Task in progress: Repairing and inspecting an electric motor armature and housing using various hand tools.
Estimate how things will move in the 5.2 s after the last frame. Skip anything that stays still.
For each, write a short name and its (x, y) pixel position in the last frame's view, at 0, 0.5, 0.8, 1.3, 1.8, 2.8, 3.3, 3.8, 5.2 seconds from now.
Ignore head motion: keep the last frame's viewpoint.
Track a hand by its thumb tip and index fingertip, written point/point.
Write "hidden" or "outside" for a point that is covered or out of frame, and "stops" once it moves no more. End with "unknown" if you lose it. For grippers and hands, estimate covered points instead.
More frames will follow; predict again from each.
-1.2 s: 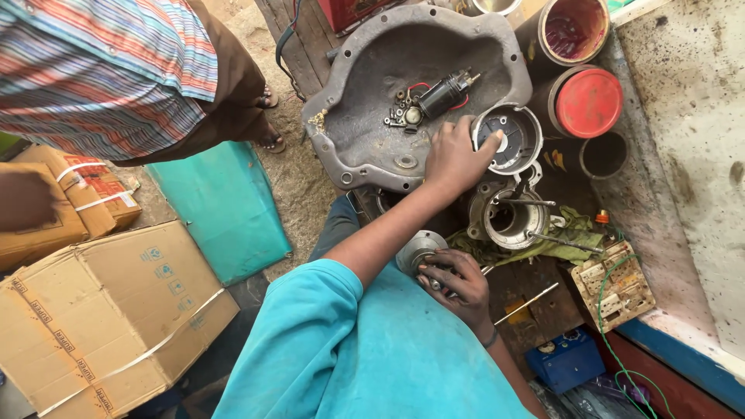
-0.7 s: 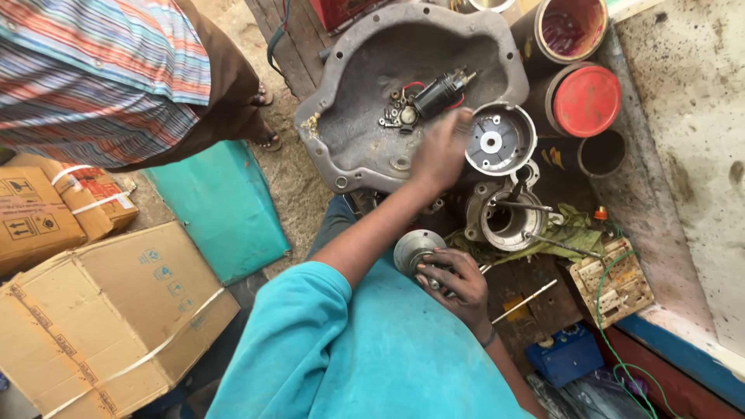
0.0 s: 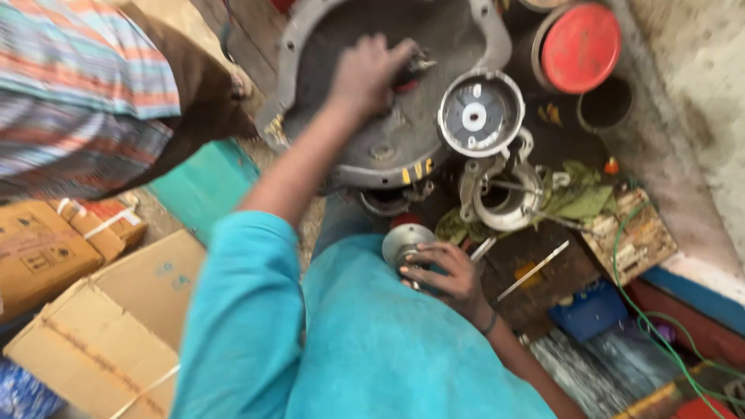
motor armature with round silver end plate: (409, 248) (419, 251) (422, 249) (420, 253) (423, 253) (420, 269) (421, 270) (421, 273) (435, 271)
black cylindrical solenoid with red wire: (403, 70) (374, 61) (374, 72) (384, 75) (379, 78) stops
left hand: (391, 87)/(410, 42) (358, 81)/(378, 41) (359, 86)/(386, 55) (381, 98)/(380, 98) (379, 102)/(372, 95) (332, 194)/(312, 182) (338, 196)/(324, 184) (432, 297)/(431, 280) (432, 292)/(439, 268)
right hand: (405, 285)/(404, 271) (411, 283)/(414, 269) (413, 282)/(416, 267) (409, 287)/(412, 270) (414, 283)/(417, 270) (414, 279)/(415, 268) (412, 278)/(415, 267) (414, 276)/(422, 261) (412, 276)/(427, 246)

